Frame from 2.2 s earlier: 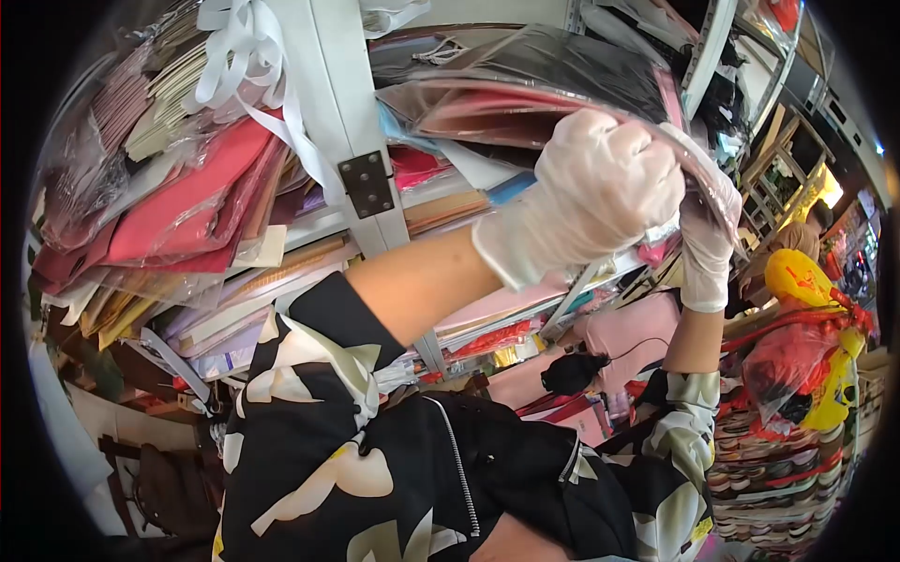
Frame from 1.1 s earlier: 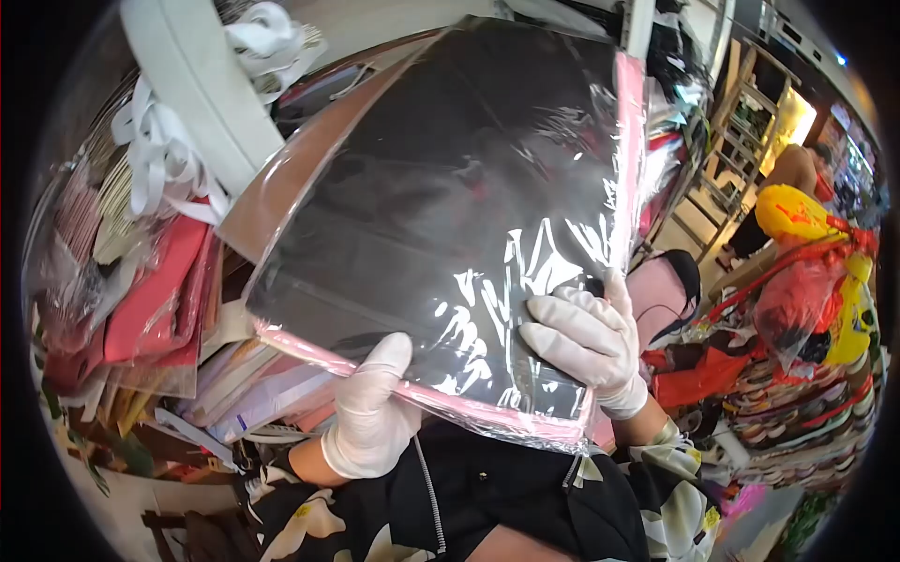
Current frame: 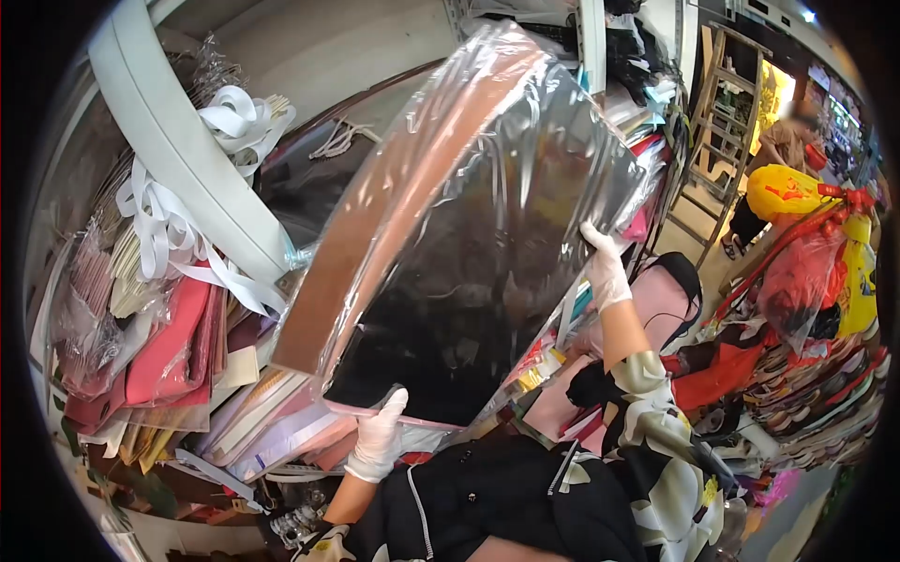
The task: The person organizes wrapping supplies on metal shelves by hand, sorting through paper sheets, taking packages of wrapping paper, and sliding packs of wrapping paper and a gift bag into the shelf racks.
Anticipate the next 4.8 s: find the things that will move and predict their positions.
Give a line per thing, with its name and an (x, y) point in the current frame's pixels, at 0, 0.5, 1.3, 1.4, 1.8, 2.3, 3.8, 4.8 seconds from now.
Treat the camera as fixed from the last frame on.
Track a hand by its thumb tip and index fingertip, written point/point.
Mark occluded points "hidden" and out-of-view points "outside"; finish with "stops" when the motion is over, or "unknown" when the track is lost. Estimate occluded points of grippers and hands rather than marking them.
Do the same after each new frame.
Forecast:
black and pink wrapping paper packs: (457, 246) (533, 309) (527, 315) (533, 315) (532, 301) (502, 282) (478, 281) (482, 275)
left hand: (403, 394)/(400, 384) (423, 423)/(426, 398) (411, 390)/(414, 380) (410, 389)/(416, 381) (413, 387)/(423, 381) (422, 359)/(433, 348) (391, 317)/(403, 306) (377, 307)/(397, 298)
right hand: (584, 224)/(577, 218) (605, 309)/(600, 303) (595, 336)/(600, 323) (597, 332)/(605, 318) (598, 305)/(604, 286) (586, 249)/(584, 242) (579, 237)/(572, 237) (583, 234)/(576, 234)

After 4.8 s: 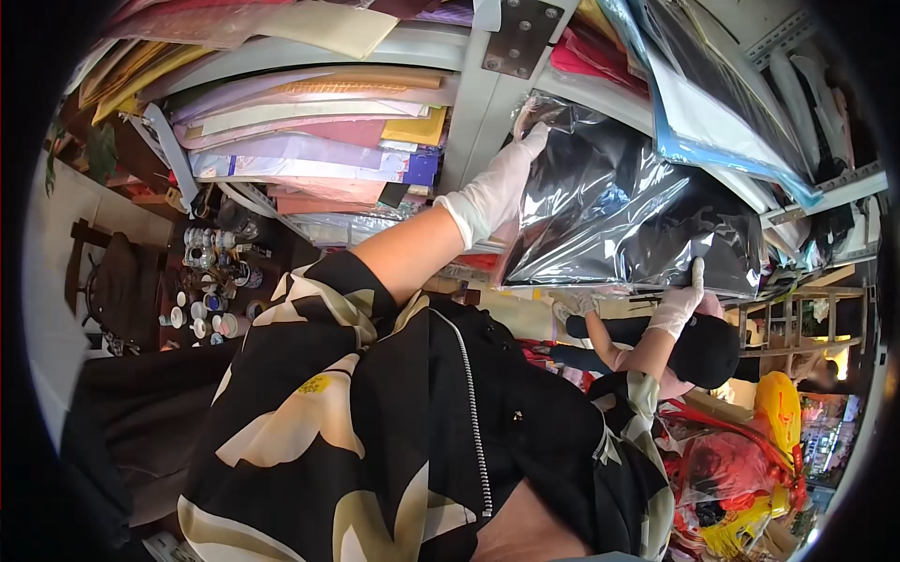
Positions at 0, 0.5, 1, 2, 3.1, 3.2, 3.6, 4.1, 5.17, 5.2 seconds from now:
black and pink wrapping paper packs: (626, 200) (631, 199) (630, 207) (626, 201) (635, 213) (631, 217) (643, 215) (657, 213) (647, 216) (640, 208)
left hand: (545, 125)/(556, 136) (547, 126)/(552, 139) (537, 127)/(549, 140) (545, 113)/(547, 108) (546, 83)/(562, 92) (528, 98)/(550, 104) (534, 106)/(550, 114) (537, 127)/(550, 135) (532, 156)/(541, 162) (530, 156)/(540, 162)
right hand: (699, 262)/(692, 254) (697, 261)/(691, 253) (699, 267)/(694, 256) (692, 264)/(693, 256) (705, 252)/(703, 243) (704, 252)/(704, 244) (710, 253)/(708, 245) (724, 255)/(721, 246) (705, 249)/(703, 244) (702, 249)/(699, 244)

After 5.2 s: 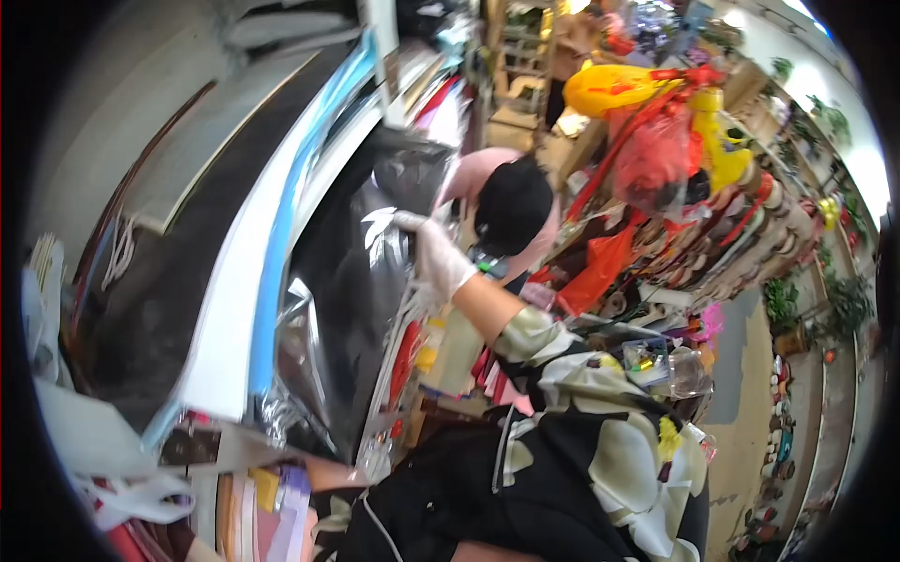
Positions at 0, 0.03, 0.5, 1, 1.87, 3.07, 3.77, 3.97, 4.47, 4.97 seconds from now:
black and pink wrapping paper packs: (352, 288) (342, 295) (329, 301) (307, 285) (307, 275) (270, 265) (272, 250) (274, 232) (257, 239) (255, 245)
left hand: (286, 399)/(294, 376) (286, 401)/(294, 377) (285, 403)/(292, 379) (264, 372)/(285, 331) (339, 377)/(325, 351) (223, 335)/(232, 332) (283, 296)/(272, 301) (270, 273)/(241, 267) (243, 260)/(214, 250) (227, 266)/(203, 252)
right hand: (397, 216)/(390, 219) (396, 220)/(389, 224) (382, 204)/(378, 201) (351, 188)/(352, 190) (322, 189)/(328, 192) (314, 220)/(314, 211) (285, 185)/(278, 189) (281, 188)/(273, 190) (279, 210)/(270, 193) (280, 200)/(266, 184)

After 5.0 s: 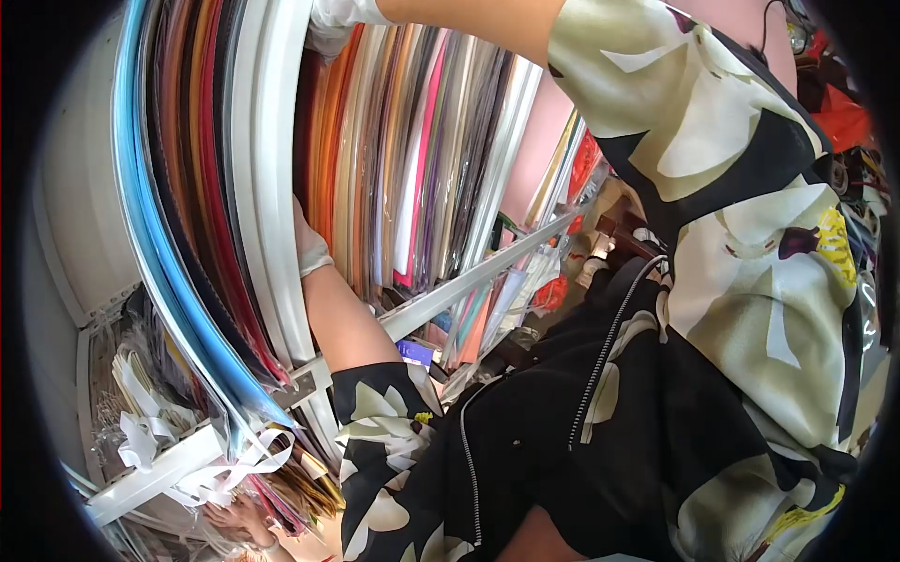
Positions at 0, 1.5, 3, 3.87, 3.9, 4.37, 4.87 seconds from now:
black and pink wrapping paper packs: (301, 126) (296, 126) hidden (334, 61) (333, 62) (320, 97) (320, 97)
left hand: (277, 173)/(246, 175) (279, 158)/(255, 155) (285, 153)/(251, 158) (339, 167)/(288, 164) (343, 166)/(287, 163) (369, 162)/(288, 151) (374, 149)/(285, 149)
right hand: (302, 58)/(276, 52) (272, 50)/(241, 57) (282, 58)/(272, 55) (387, 14)/outside (387, 1)/outside outside outside

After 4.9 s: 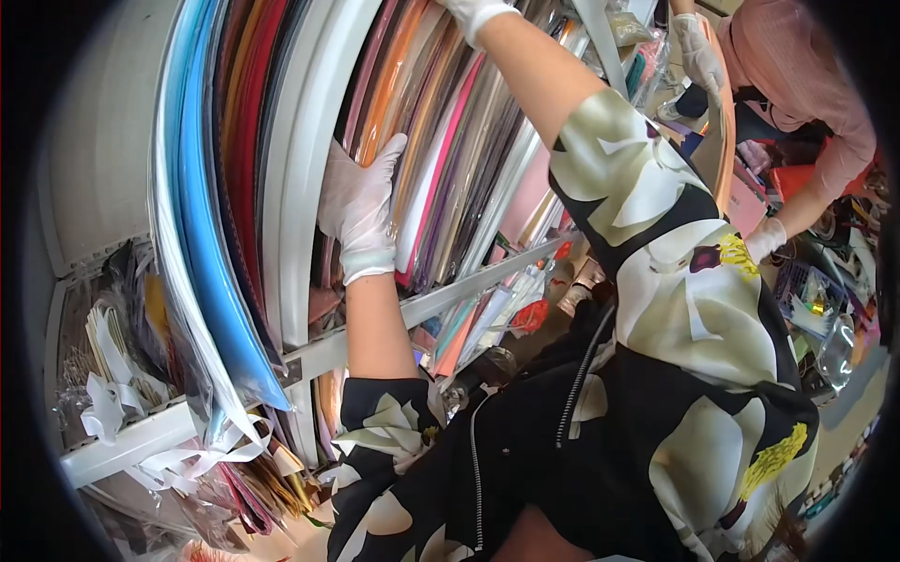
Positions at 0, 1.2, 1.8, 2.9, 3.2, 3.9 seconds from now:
translucent gift bag with rope handles: hidden (73, 199) (116, 143) (88, 266) (128, 331) (93, 289)
left hand: (404, 140)/(313, 123) (399, 300)/(327, 240) (225, 471)/(251, 391) (222, 442)/(261, 434) (219, 439)/(251, 432) (242, 459)/(269, 444)

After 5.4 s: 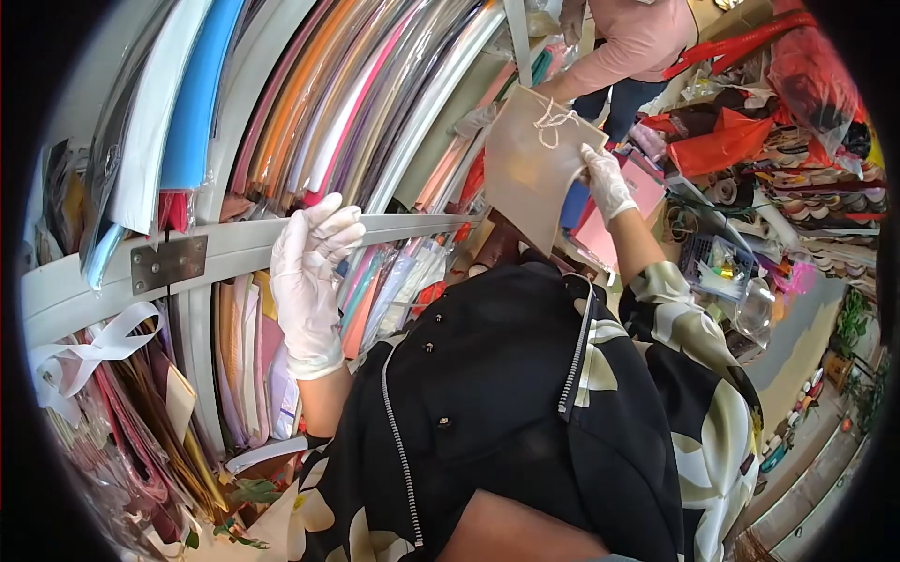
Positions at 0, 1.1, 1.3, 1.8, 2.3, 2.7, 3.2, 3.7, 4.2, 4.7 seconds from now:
translucent gift bag with rope handles: (534, 169) (469, 127) (462, 98) hidden hidden hidden hidden hidden hidden hidden
black and white wrapping paper pack: (127, 112) (127, 112) (127, 112) (127, 112) (111, 74) (99, 94) hidden (98, 106) (93, 89) hidden
light blue wrapping paper pack: (190, 98) (190, 98) (190, 98) (190, 98) (190, 98) (190, 98) (108, 115) (139, 122) (133, 121) (110, 123)
left hand: (293, 216)/(330, 202) (278, 236)/(311, 222) (253, 249)/(287, 226) (150, 212)/(205, 168) (138, 198)/(189, 185) (112, 197)/(161, 208) (110, 227)/(145, 224) (121, 261)/(72, 277) (94, 247)/(39, 269) (61, 234)/(47, 222)
right hand: (582, 146)/(578, 148) (508, 109)/(503, 120) (495, 54)/(497, 38) (137, 99)/(106, 86) unknown

